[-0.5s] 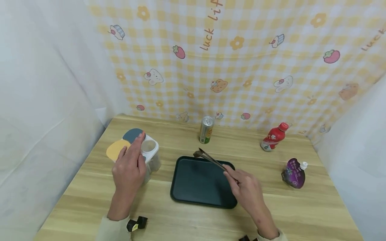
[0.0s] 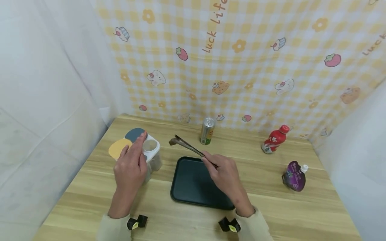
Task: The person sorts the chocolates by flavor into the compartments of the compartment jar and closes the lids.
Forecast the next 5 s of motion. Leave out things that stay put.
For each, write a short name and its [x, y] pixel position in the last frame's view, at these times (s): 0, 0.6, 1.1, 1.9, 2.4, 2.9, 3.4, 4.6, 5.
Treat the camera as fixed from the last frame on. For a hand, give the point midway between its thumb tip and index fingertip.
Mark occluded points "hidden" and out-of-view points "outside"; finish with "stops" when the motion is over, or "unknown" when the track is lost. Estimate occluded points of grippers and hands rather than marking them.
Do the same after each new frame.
metal tongs: [193, 149] [174, 150] [175, 150] [208, 168] [245, 184] [253, 186] [253, 185] [258, 187] [258, 187]
small brown chocolate: [173, 141] [153, 142] hidden hidden hidden hidden hidden hidden hidden
left hand: [139, 144] [138, 143] [138, 143] [139, 144] [140, 144] [140, 143] [140, 144] [147, 150] [148, 151]
right hand: [199, 158] [179, 156] [180, 156] [212, 175] [247, 189] [257, 191] [256, 191] [176, 142] [157, 135]

